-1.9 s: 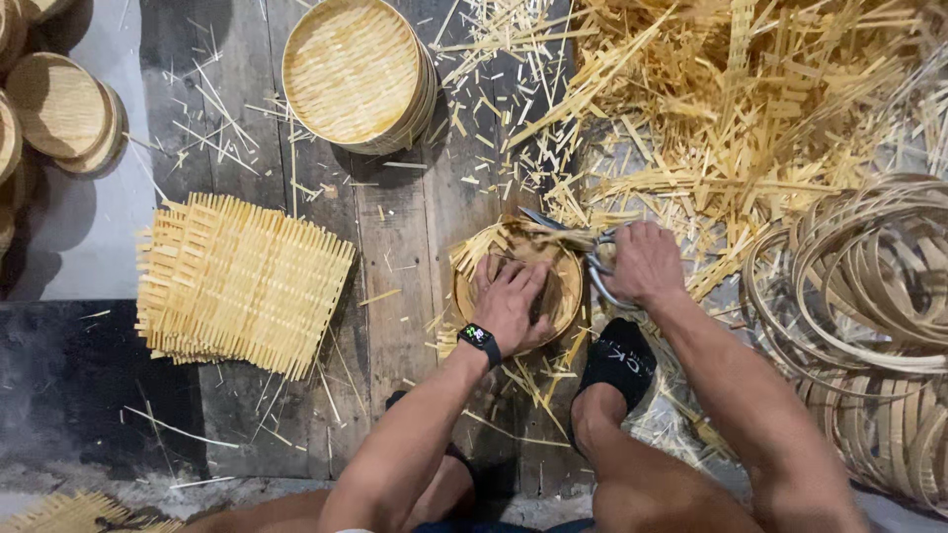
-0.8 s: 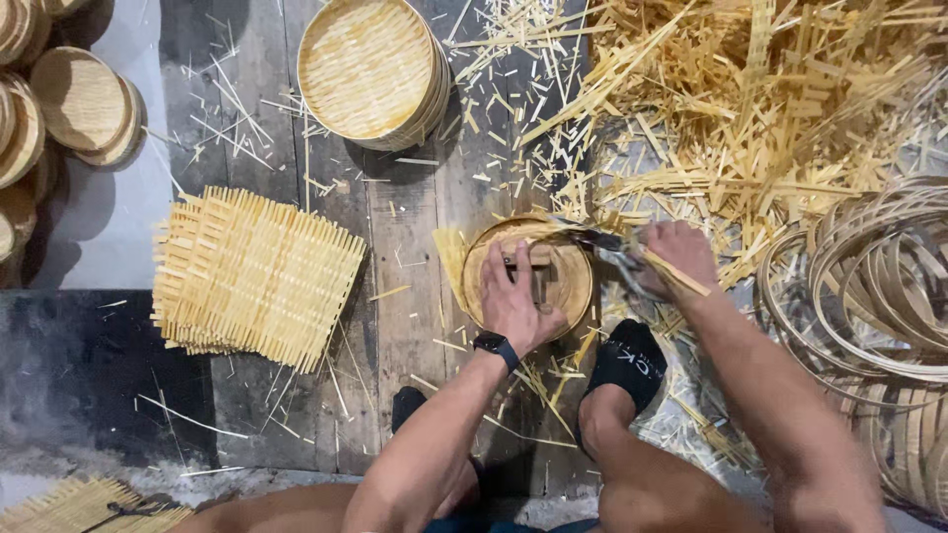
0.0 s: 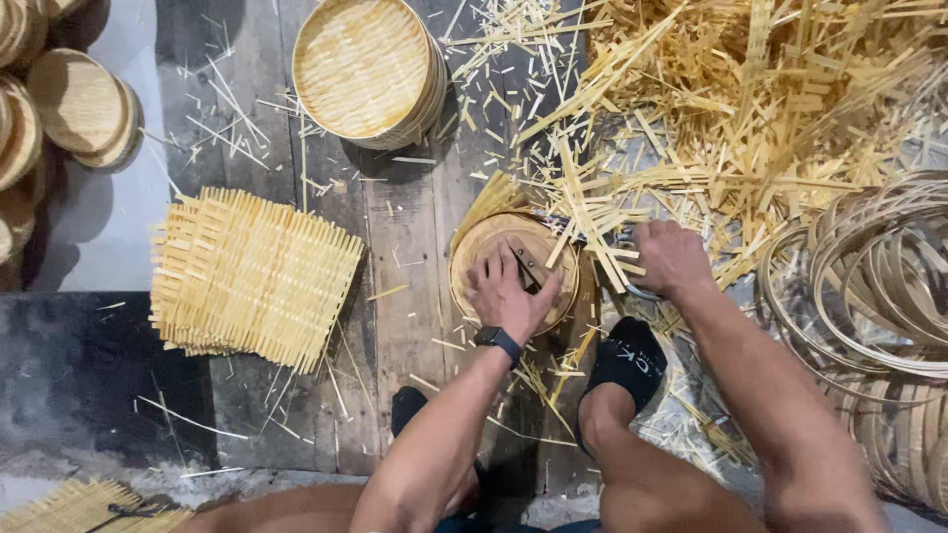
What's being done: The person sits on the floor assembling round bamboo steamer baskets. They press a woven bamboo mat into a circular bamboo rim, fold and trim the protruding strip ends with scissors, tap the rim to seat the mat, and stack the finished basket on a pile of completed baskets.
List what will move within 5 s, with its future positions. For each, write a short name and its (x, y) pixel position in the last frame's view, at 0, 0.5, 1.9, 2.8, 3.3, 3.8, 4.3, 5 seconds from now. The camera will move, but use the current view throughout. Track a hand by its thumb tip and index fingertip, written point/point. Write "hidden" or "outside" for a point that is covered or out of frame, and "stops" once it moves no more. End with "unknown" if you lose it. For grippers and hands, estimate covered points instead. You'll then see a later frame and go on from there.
large metal scissors: (628, 255) (613, 255) (613, 245) (697, 226) stops
round woven bamboo basket: (515, 274) (516, 277) (515, 287) (540, 306) (531, 301) (532, 301) (540, 276) (531, 269)
round wooden mold with handle: (517, 274) (518, 277) (516, 289) (537, 310) (530, 305) (532, 303) (540, 276) (531, 268)
left hand: (558, 278)/(500, 238) (557, 305)/(530, 248) (533, 324)/(545, 299) (552, 242)/(544, 237) (483, 250)/(476, 251) (488, 267)/(478, 264) (497, 298)/(505, 300) (507, 315)/(509, 310)
right hand: (631, 274)/(648, 234) (621, 261)/(644, 233) (639, 250)/(656, 253) (587, 278)/(597, 282) (588, 302)/(597, 296) (591, 300)/(591, 299) (586, 309)/(577, 313) (576, 308)/(573, 311)

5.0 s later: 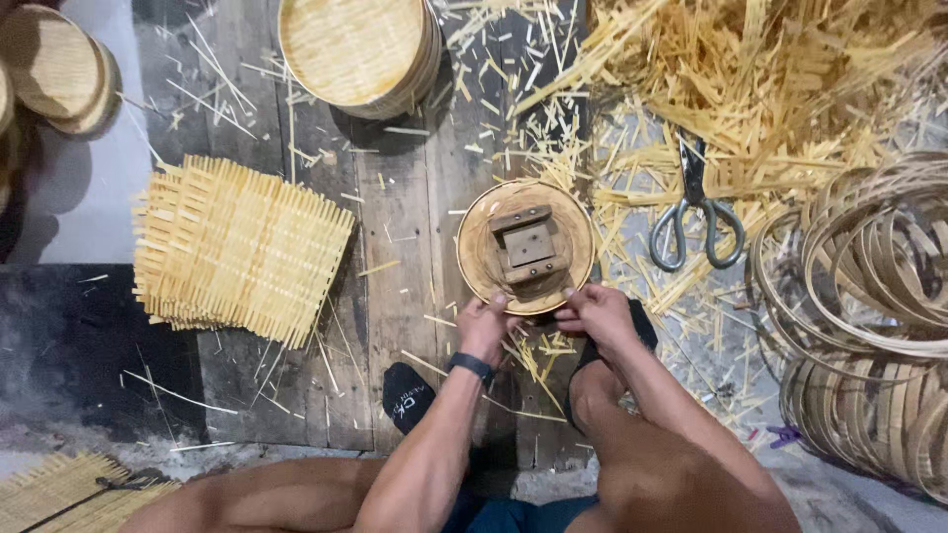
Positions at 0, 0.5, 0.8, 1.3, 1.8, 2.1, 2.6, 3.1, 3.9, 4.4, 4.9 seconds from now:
round woven bamboo basket: (526, 247) (566, 219) (566, 219) (557, 213) (431, 211) (460, 216) (505, 236) (531, 194) (349, 23) stops
round wooden mold with handle: (526, 247) (565, 241) (562, 241) (558, 243) (531, 263) (561, 260) (525, 250) stops
square woven bamboo mat: (270, 256) (270, 256) (270, 256) (270, 256) (270, 256) (270, 256) (270, 256) (270, 256) (270, 256) (256, 246) (242, 240)
left hand: (500, 294)/(502, 289) (546, 234)/(542, 212) (537, 212)/(538, 201) (525, 193)/(525, 185) (348, 159)/(366, 189) (386, 162)/(397, 172) (466, 165)/(466, 177) (505, 280)/(529, 255) (369, 114)/(383, 97) (364, 236)/(299, 190) (273, 261)/(271, 250)
right hand: (570, 287)/(567, 290) (568, 250)/(584, 230) (562, 250)/(582, 234) (577, 253)/(587, 233) (570, 276)/(563, 227) (619, 283)/(607, 265) (594, 284)/(588, 277) (608, 293)/(600, 288) (617, 301)/(610, 298) (612, 295)/(607, 292) (610, 287)/(605, 285)

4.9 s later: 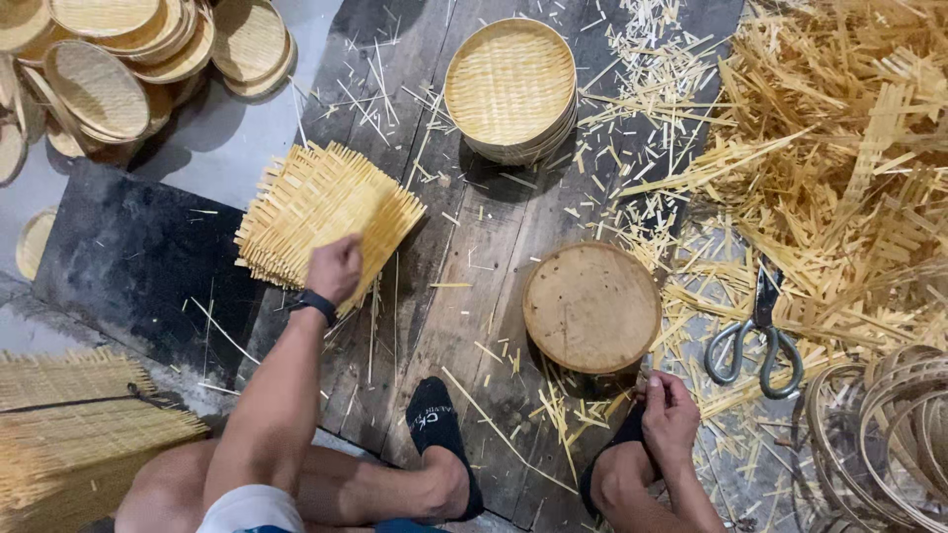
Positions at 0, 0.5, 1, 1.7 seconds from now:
square woven bamboo mat: (341, 222) (352, 156) (591, 306) (561, 296)
left hand: (360, 248)/(361, 238) (376, 220)/(378, 214) (528, 303)/(512, 285) (508, 288)/(501, 275)
right hand: (652, 379)/(647, 376) (667, 370)/(655, 367) (651, 338)/(658, 329) (837, 406)/(882, 410)

